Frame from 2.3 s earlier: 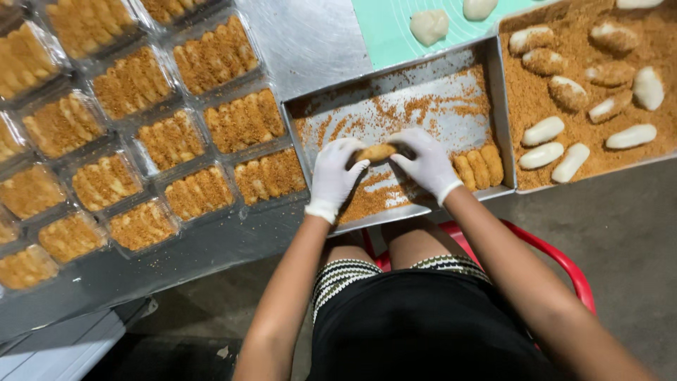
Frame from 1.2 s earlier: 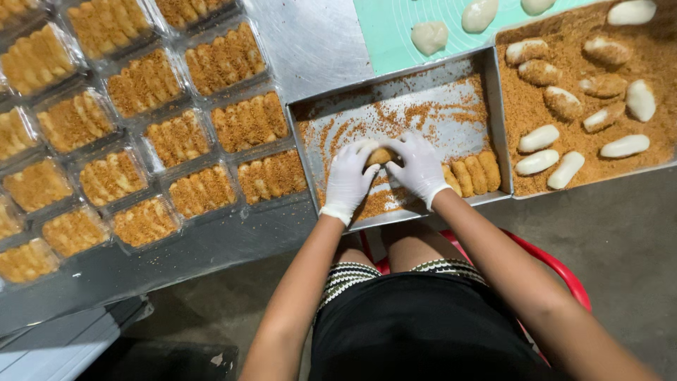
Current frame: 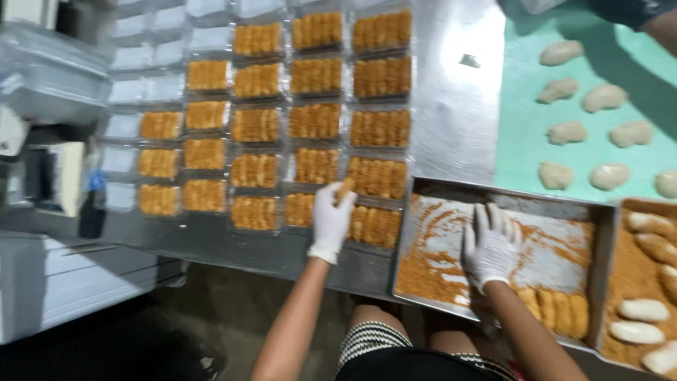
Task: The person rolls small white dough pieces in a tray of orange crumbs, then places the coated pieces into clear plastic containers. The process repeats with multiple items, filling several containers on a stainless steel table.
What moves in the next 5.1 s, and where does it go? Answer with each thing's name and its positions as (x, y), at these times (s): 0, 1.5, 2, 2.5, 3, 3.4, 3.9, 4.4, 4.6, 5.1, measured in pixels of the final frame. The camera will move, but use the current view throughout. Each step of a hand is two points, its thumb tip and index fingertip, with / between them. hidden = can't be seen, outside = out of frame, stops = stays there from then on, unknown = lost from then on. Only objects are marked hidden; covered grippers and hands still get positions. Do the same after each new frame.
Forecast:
white dough roll: (643, 310) (643, 310) (643, 310) (643, 310) (643, 310) (643, 310) (643, 310) (643, 310) (643, 310) (667, 293)
left hand: (355, 197)/(344, 188) (310, 180)/(299, 154) (330, 180)/(317, 151) (345, 177)/(336, 147) (396, 229)/(399, 213) (554, 286)/(540, 278) (612, 325)/(561, 264) (619, 322)/(564, 265) (593, 300)/(555, 261) (663, 304)/(659, 275)
right hand: (466, 228)/(480, 207) (481, 236)/(494, 218) (481, 241)/(491, 223) (488, 251)/(493, 243) (607, 297)/(614, 286) (611, 300)/(606, 284) (587, 305)/(577, 274) (622, 269)/(607, 261) outside outside/(663, 281)

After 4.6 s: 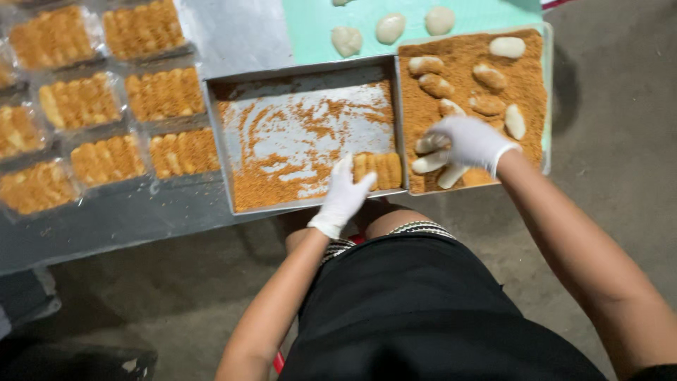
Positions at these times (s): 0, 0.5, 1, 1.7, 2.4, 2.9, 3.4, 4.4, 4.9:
crumb-coated dough roll: (425, 66) (425, 66) (425, 66) (442, 77) (438, 83) (444, 72) (437, 76) (444, 82) (460, 76)
white dough roll: (431, 144) (424, 151) (467, 150) stops
left hand: (376, 176)/(350, 153) (404, 161)/(401, 138) (407, 129)/(413, 108) (430, 90)/(438, 64) (418, 94)/(416, 81) (436, 95)/(431, 72) (425, 89)/(415, 79) (435, 101)/(438, 75) (454, 94)/(451, 63)
right hand: (425, 154)/(423, 141) (433, 162)/(422, 142) (461, 92)/(459, 73) (452, 80)/(442, 62) (458, 89)/(451, 77) (460, 90)/(457, 82) (466, 79)/(465, 74) (458, 92)/(454, 72) (481, 82)/(478, 71)

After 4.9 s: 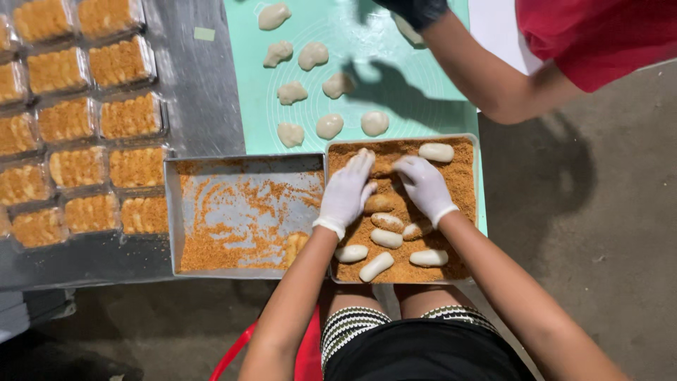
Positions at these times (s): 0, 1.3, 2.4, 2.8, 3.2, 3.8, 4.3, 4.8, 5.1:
crumb-coated dough roll: (381, 168) (373, 171) (380, 169) (378, 166) (353, 170) (203, 191) (190, 184) (179, 176) (190, 180)
oblong dough piece: (436, 152) (436, 152) (436, 152) (436, 152) (436, 152) (436, 152) (436, 152) (439, 154) (422, 153)
left hand: (371, 185)/(368, 158) (356, 184)/(351, 178) (372, 177)/(373, 166) (375, 184)/(374, 160) (357, 178)/(344, 165) (214, 196)/(189, 189) (212, 186)/(190, 178) (213, 179)/(205, 172) (307, 187)/(307, 172)
right hand: (399, 176)/(394, 167) (406, 181)/(409, 178) (392, 170)/(391, 166) (388, 168)/(385, 162) (402, 175)/(395, 167) (409, 176)/(404, 167) (407, 174)/(402, 166) (437, 163)/(443, 146) (413, 162)/(418, 145)

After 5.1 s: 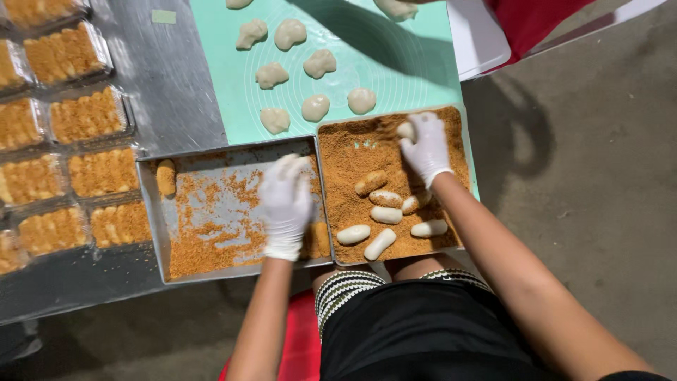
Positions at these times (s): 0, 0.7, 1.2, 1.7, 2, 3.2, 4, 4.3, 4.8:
oblong dough piece: (410, 130) (395, 159) (397, 150) (393, 154) (392, 156) (390, 151) (374, 181) (380, 183) (397, 167)
left hand: (303, 178)/(301, 162) (383, 143)/(381, 131) (391, 165)/(394, 152) (374, 153)/(369, 137) (359, 165)/(355, 155) (371, 144)/(374, 131) (360, 165)/(380, 149) (358, 163)/(383, 147) (379, 159)/(388, 143)
right hand: (402, 141)/(405, 122) (406, 137)/(397, 127) (404, 159)/(401, 138) (413, 149)/(411, 138) (423, 150)/(421, 139) (398, 160)/(396, 144) (369, 196)/(355, 173) (377, 202)/(364, 173) (396, 180)/(395, 152)

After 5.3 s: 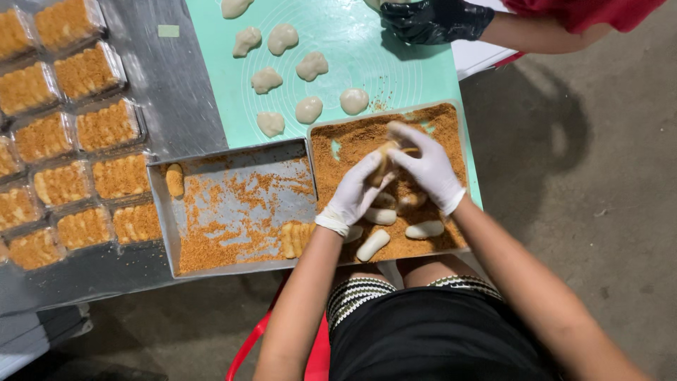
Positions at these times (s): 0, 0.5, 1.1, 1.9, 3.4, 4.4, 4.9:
oblong dough piece: (385, 161) (387, 153) (390, 159) (369, 140) (358, 146) (376, 153) (223, 198)
left hand: (374, 154)/(390, 147) (378, 154)/(390, 148) (385, 158)/(391, 152) (358, 146)/(351, 130) (359, 161)/(353, 134) (374, 160)/(365, 143) (228, 208)/(215, 198)
right hand: (392, 154)/(389, 136) (400, 150)/(392, 143) (395, 145)/(390, 145) (397, 135)/(398, 125) (368, 154)/(361, 135) (385, 158)/(377, 140) (246, 192)/(238, 184)

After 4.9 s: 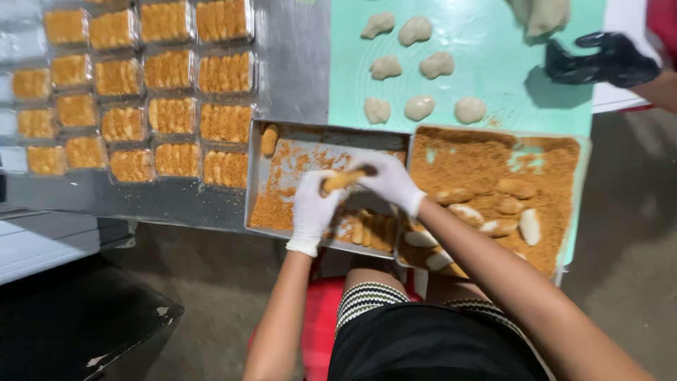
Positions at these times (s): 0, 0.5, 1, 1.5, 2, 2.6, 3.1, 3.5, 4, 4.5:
oblong dough piece: (343, 179) (326, 151) (300, 133) stops
partly coated dough roll: (453, 196) (453, 196) (453, 196) (453, 196) (453, 196) (453, 196) (485, 189) (501, 185) stops
left hand: (341, 189)/(333, 176) (282, 165)/(263, 145) (269, 167)/(265, 145) (267, 168)/(264, 145) (322, 167)/(320, 145) (476, 168)/(478, 147) (482, 195)/(485, 178) (486, 193)/(503, 168) (511, 204)/(518, 178) (505, 192)/(498, 182)
right hand: (361, 178)/(355, 168) (328, 168)/(341, 150) (303, 140)/(314, 125) (303, 137)/(314, 125) (479, 188)/(472, 169) (535, 173)/(534, 159) (505, 193)/(498, 174) (523, 205)/(519, 189) (514, 197)/(510, 173) (518, 191)/(524, 184)

